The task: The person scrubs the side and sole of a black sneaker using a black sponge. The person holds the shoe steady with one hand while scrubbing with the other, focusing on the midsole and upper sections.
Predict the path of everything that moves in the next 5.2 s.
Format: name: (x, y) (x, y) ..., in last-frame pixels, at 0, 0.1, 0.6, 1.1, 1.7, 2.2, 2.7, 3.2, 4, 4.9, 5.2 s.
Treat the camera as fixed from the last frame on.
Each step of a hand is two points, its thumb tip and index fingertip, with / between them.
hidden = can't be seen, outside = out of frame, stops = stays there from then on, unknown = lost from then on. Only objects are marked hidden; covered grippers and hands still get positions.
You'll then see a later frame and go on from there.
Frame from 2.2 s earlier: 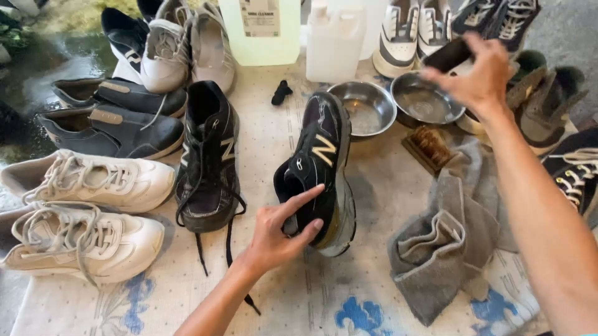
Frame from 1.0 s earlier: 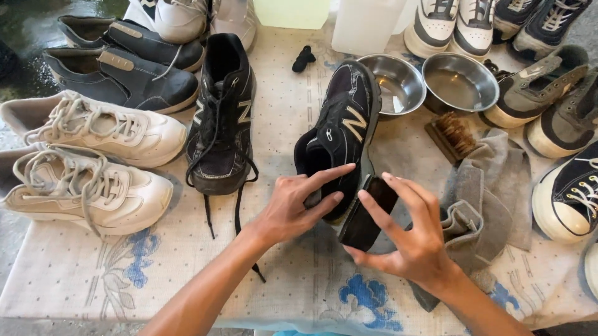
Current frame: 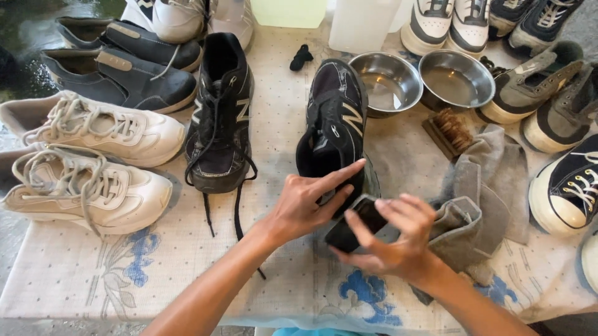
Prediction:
black rectangular scrubbing sponge: (357, 224) (381, 208) (359, 223) (397, 193) (396, 183) (386, 192) (380, 211) (379, 201) (394, 191) (394, 197) (402, 199)
right hand: (328, 244)/(353, 211) (351, 227)/(389, 192) (335, 246)/(352, 214) (367, 220)/(395, 178) (370, 209)/(397, 161) (366, 231)/(378, 177) (362, 247)/(368, 204) (357, 243)/(366, 184) (363, 215)/(396, 172) (368, 220)/(392, 181) (372, 220)/(400, 184)

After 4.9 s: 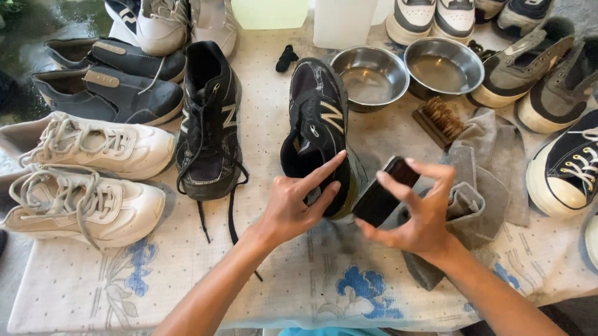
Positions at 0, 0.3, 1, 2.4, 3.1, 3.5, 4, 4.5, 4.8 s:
black rectangular scrubbing sponge: (385, 192) (391, 193) (371, 212) (366, 197) (359, 168) (352, 183) (350, 192) (353, 158) (352, 162)
left hand: (336, 186)/(345, 158) (337, 185)/(347, 157) (332, 185)/(340, 155) (327, 189)/(328, 156) (324, 187)/(325, 153) (326, 190)/(326, 152) (324, 187)/(325, 151) (323, 184)/(324, 151) (316, 178)/(319, 152)
right hand: (362, 217)/(381, 177) (365, 217)/(388, 179) (353, 245)/(358, 206) (352, 241)/(355, 185) (347, 203)/(346, 149) (344, 224)/(334, 170) (344, 241)/(330, 185) (350, 187)/(346, 135) (346, 198)/(341, 146)

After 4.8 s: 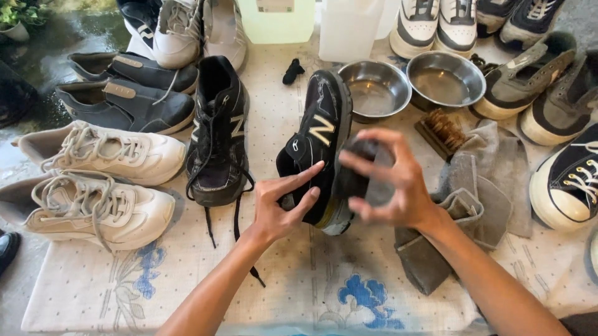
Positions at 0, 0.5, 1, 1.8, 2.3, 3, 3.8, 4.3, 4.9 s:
black rectangular scrubbing sponge: (354, 172) (357, 174) (362, 179) (373, 181) (353, 216) (366, 178) (362, 173) (349, 206) (336, 226)
right hand: (348, 207)/(343, 157) (349, 207)/(344, 163) (353, 208)/(350, 167) (351, 213)/(356, 168) (344, 249)/(335, 218) (358, 214)/(357, 170) (348, 207)/(348, 161) (340, 237)/(333, 209) (322, 247)/(317, 231)

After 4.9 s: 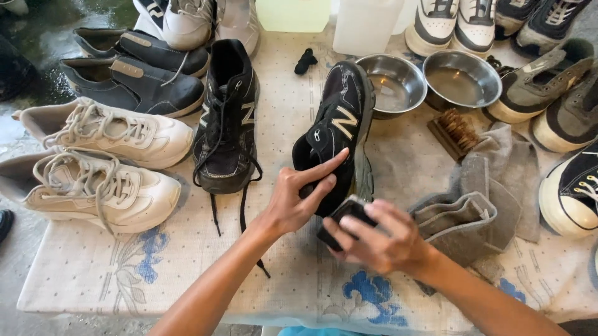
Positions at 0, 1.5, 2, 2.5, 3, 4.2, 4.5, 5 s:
black unlaced New Balance sneaker: (336, 142) (346, 143) (343, 152) (346, 155) (342, 153) stops
black rectangular scrubbing sponge: (346, 222) (386, 215) (390, 233) (394, 229) (397, 234) (412, 218) (408, 224) (383, 235)
left hand: (332, 179)/(345, 154) (355, 176)/(374, 154) (379, 183)/(375, 193) (384, 187)/(380, 195) (384, 183)/(387, 191) (394, 180)/(407, 177) (389, 181)/(407, 174) (389, 180)/(408, 176)
right hand: (330, 242)/(327, 226) (358, 235)/(378, 205) (362, 254)/(388, 223) (362, 253)/(397, 219) (364, 241)/(400, 223) (383, 234)/(418, 211) (376, 237)/(412, 215) (352, 257)/(378, 224)

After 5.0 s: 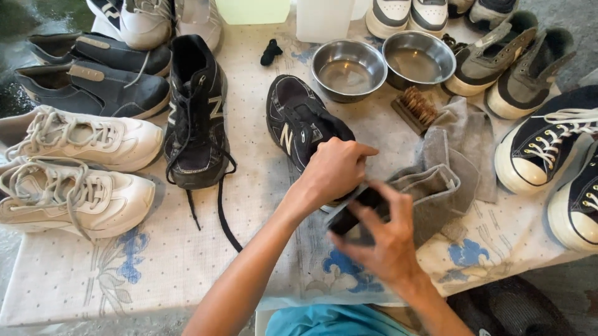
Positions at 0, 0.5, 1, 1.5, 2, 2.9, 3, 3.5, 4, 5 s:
black rectangular scrubbing sponge: (354, 209) (363, 211) (360, 211) (366, 205) (378, 198) (368, 212) (362, 215) (371, 208) (356, 215) (369, 188)
right hand: (327, 233)/(348, 200) (340, 230)/(354, 201) (333, 232)/(354, 195) (335, 220)/(365, 185) (350, 206)/(378, 180) (338, 226)/(362, 194) (337, 229)/(355, 199) (341, 223)/(370, 195) (326, 231)/(355, 214) (353, 215)/(369, 175)

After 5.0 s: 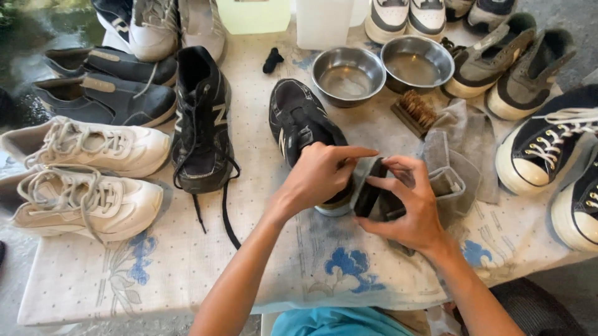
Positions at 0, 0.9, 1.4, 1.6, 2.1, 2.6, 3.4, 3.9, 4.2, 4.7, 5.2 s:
black unlaced New Balance sneaker: (308, 140) (270, 155) (276, 156) (282, 157) (289, 149) (297, 145) stops
black rectangular scrubbing sponge: (371, 189) (312, 209) (321, 202) (330, 201) (332, 198) (332, 162) (336, 197) (342, 198) (340, 196) (332, 175) (340, 181)
left hand: (350, 161)/(374, 154) (284, 200)/(261, 140) (289, 205)/(273, 160) (296, 209)/(289, 174) (295, 170)/(283, 125) (294, 164)/(287, 124) (296, 161)/(292, 123) (298, 161)/(297, 125) (296, 161)/(298, 126) (300, 161)/(303, 124) (301, 162)/(307, 126)
right hand: (356, 215)/(370, 176) (314, 249)/(296, 216) (321, 247)/(306, 209) (337, 248)/(314, 202) (338, 242)/(316, 201) (326, 199)/(316, 157) (344, 231)/(326, 185) (351, 231)/(330, 186) (353, 230)/(330, 187) (335, 213)/(321, 165) (345, 214)/(327, 172)

